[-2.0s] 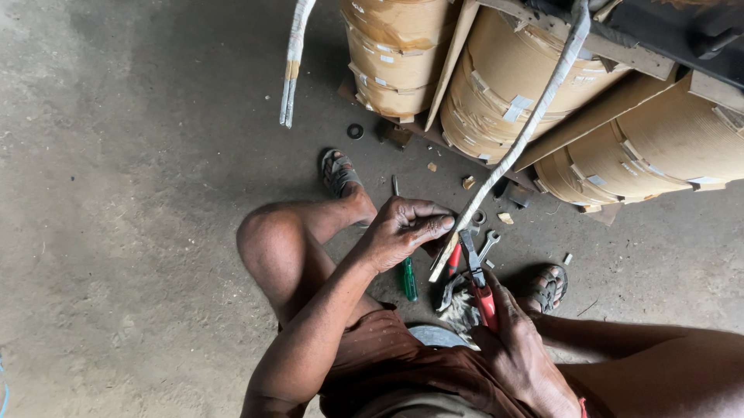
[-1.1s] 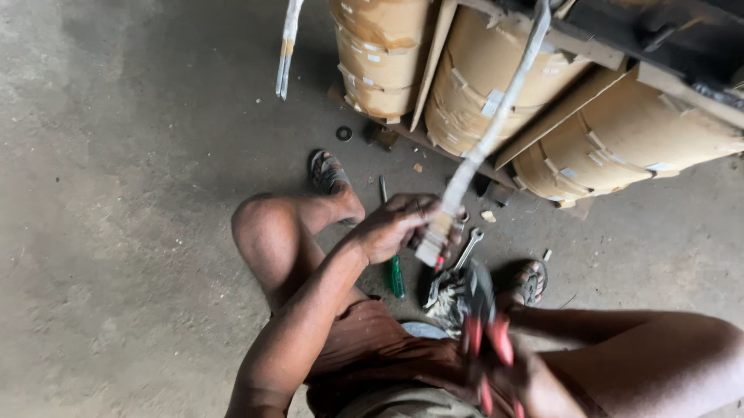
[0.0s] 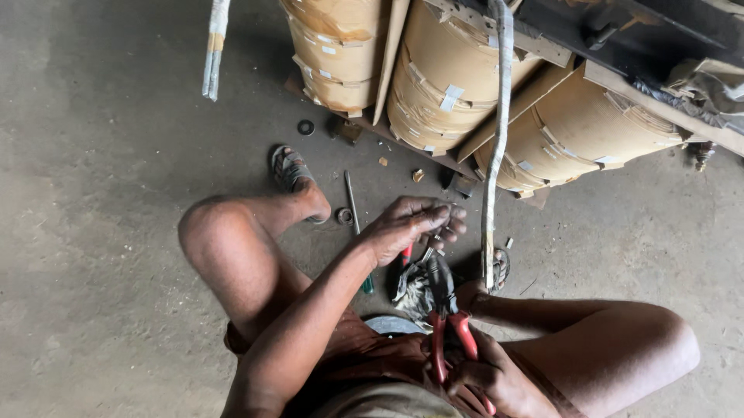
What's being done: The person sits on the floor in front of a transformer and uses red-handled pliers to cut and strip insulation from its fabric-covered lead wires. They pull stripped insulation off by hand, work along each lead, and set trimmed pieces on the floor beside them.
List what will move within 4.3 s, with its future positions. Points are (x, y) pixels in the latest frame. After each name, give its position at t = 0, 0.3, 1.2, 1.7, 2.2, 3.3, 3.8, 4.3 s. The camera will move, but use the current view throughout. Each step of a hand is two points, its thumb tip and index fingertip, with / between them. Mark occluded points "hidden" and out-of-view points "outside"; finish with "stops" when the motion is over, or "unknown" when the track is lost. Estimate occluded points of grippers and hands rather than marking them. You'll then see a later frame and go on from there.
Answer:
red-handled pliers: (449, 319) (466, 298) (480, 302) (486, 302) (515, 305) (465, 307) (486, 301) (479, 288)
white fabric-covered lead wire: (501, 139) (501, 139) (502, 144) (502, 137) (517, 128) (498, 126) (503, 139) (498, 123)
left hand: (440, 212)/(458, 214) (469, 246)/(478, 244) (479, 247)/(488, 245) (485, 203)/(498, 206) (505, 175)/(517, 186) (473, 261)/(460, 272) (493, 257)/(479, 255) (496, 244)/(481, 265)
right hand: (455, 375)/(437, 327) (464, 349)/(449, 294) (495, 362)/(443, 316) (495, 337)/(452, 308) (511, 373)/(490, 327) (470, 382)/(429, 307) (498, 351)/(443, 314) (469, 340)/(451, 327)

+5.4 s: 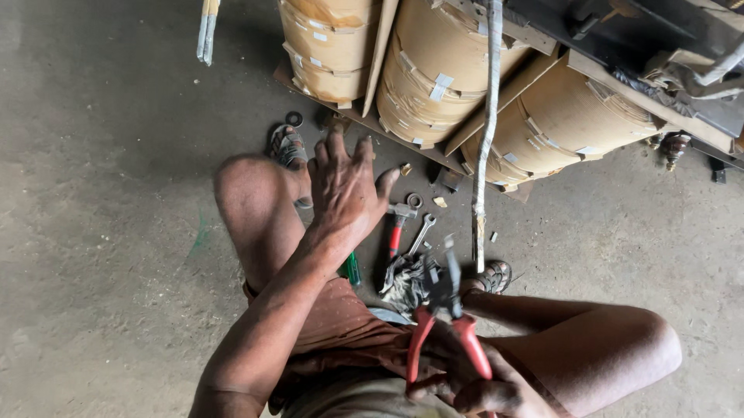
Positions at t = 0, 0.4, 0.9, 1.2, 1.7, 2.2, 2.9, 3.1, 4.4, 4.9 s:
red-handled pliers: (445, 325) (472, 289) (473, 292) (470, 288) (479, 343) (488, 314) (484, 308) (472, 291) (487, 278) (509, 280)
white fabric-covered lead wire: (489, 128) (494, 131) (492, 132) (491, 125) (480, 144) (472, 135) (465, 144) (461, 144) (468, 144) (478, 145)
left hand: (408, 166)/(394, 166) (479, 245)/(486, 228) (480, 251)/(481, 229) (487, 259)/(473, 257) (472, 271)/(488, 277) (460, 219)/(468, 199) (460, 208)/(479, 218) (454, 224)/(454, 221) (453, 214)/(464, 211) (462, 220)/(470, 218)
right hand: (470, 408)/(426, 322) (473, 356)/(440, 293) (476, 338)/(439, 312) (462, 340)/(448, 319) (466, 397)/(451, 364) (490, 372)/(469, 314) (490, 361)/(466, 319) (473, 346)/(460, 308) (492, 328)/(492, 263) (518, 329)/(527, 274)

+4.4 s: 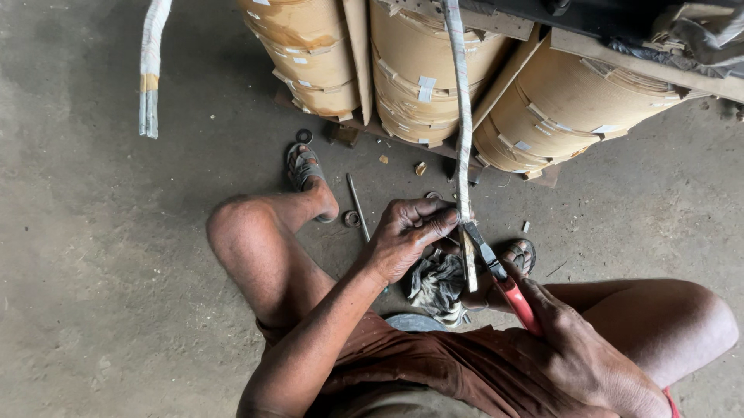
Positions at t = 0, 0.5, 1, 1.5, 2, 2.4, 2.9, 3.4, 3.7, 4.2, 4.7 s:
red-handled pliers: (505, 281) (531, 280) (501, 296) (564, 345) (490, 304) (505, 305) (470, 312) (477, 259) (481, 253) (482, 255) (498, 278)
white fabric-covered lead wire: (465, 139) (477, 138) (471, 135) (458, 146) (458, 129) (460, 131) (451, 134) (446, 134) (448, 136) (450, 137) (462, 139)
left hand: (454, 218)/(467, 214) (465, 223)/(475, 220) (431, 234)/(481, 226) (590, 357)/(570, 307) (456, 226)/(455, 214) (465, 222)/(469, 218) (448, 220)/(454, 214) (436, 220)/(444, 205) (438, 219)/(442, 205) (442, 219)/(447, 207) (466, 252)/(491, 233)
right hand: (514, 335)/(509, 263) (546, 333)/(549, 273) (503, 356)/(490, 320) (539, 387)/(538, 356) (492, 363)/(473, 314) (528, 375)/(478, 313) (487, 373)/(463, 335) (480, 309)/(478, 247) (487, 303)/(478, 240) (484, 305)/(473, 271) (496, 344)/(486, 278)

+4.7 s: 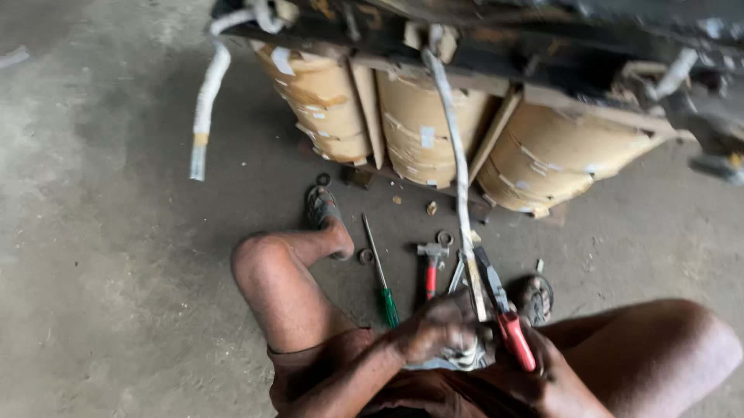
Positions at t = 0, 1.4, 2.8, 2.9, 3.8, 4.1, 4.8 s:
red-handled pliers: (506, 313) (511, 297) (493, 279) (492, 283) (504, 347) (490, 318) (472, 324)
left hand: (467, 284)/(493, 267) (474, 246)/(475, 234) (506, 288)/(521, 260) (548, 304)/(535, 281) (409, 250)/(408, 227) (460, 251)/(448, 261) (428, 217)/(422, 207)
right hand: (507, 382)/(494, 313) (517, 354)/(509, 283) (489, 339)/(486, 290) (491, 351)/(488, 313) (514, 413)/(498, 361) (493, 369)/(475, 319) (473, 380)/(459, 342)

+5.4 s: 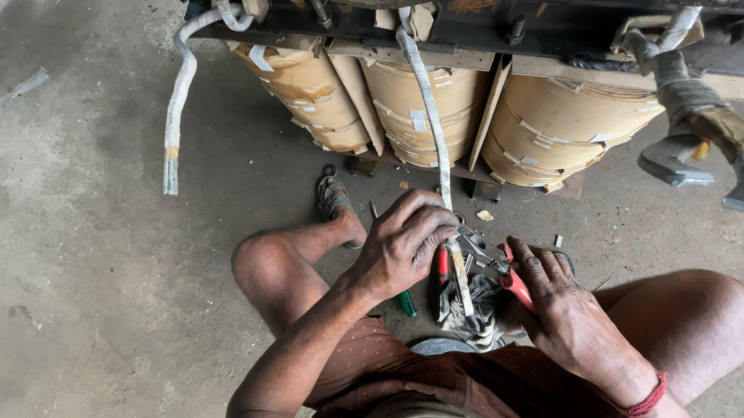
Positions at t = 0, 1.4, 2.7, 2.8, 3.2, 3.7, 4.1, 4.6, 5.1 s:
red-handled pliers: (507, 274) (474, 268) (528, 261) (541, 259) (527, 251) (557, 371) (501, 283) (466, 300) (466, 300)
white fabric-covered lead wire: (443, 165) (443, 161) (460, 158) (464, 156) (467, 146) (449, 153) (449, 153) (461, 159) (457, 162)
left hand: (448, 232)/(450, 223) (453, 220)/(454, 205) (459, 219)/(460, 214) (464, 223)/(461, 218) (447, 231)/(442, 213) outside/(592, 365) (421, 235)/(440, 226) (465, 224)/(470, 216) (423, 205)/(426, 197)
right hand: (516, 315)/(517, 237) (467, 279)/(462, 284) (544, 305)/(560, 236) (569, 297)/(573, 232) (569, 285)/(557, 244) (575, 416)/(565, 389) (502, 305)/(489, 293) (511, 218)/(489, 208) (483, 176)/(468, 184)

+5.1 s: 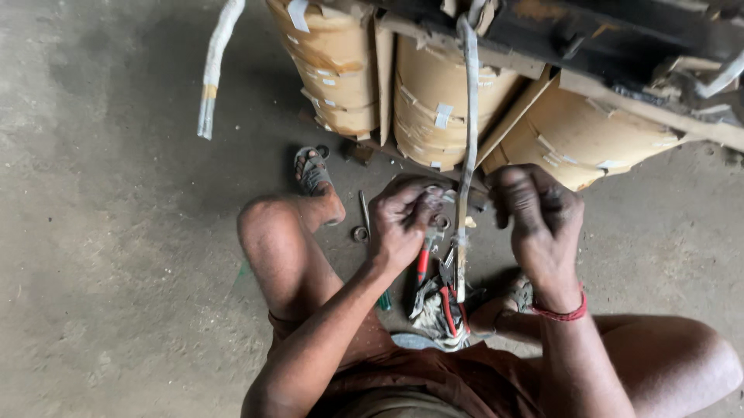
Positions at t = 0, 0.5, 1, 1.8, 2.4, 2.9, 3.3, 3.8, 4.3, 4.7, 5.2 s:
white fabric-covered lead wire: (470, 165) (478, 155) (490, 151) (474, 157) (476, 150) outside (459, 143) (450, 147) (443, 145) (450, 142) (458, 148)
left hand: (437, 201)/(440, 193) (455, 192)/(452, 172) (455, 200)/(462, 170) (454, 158)/(456, 158) (451, 163)/(451, 162) outside (445, 144)/(448, 140) (451, 130)/(437, 123) (432, 135)/(436, 129) (434, 134)/(441, 135) (441, 127)/(443, 129)
right hand: (510, 181)/(491, 186) (483, 188)/(482, 187) (503, 185)/(498, 196) (479, 164)/(470, 157) (491, 153)/(487, 152) outside (473, 132)/(469, 131) (495, 145)/(489, 144) (433, 146)/(427, 141) (470, 142)/(470, 133) (458, 148)/(461, 141)

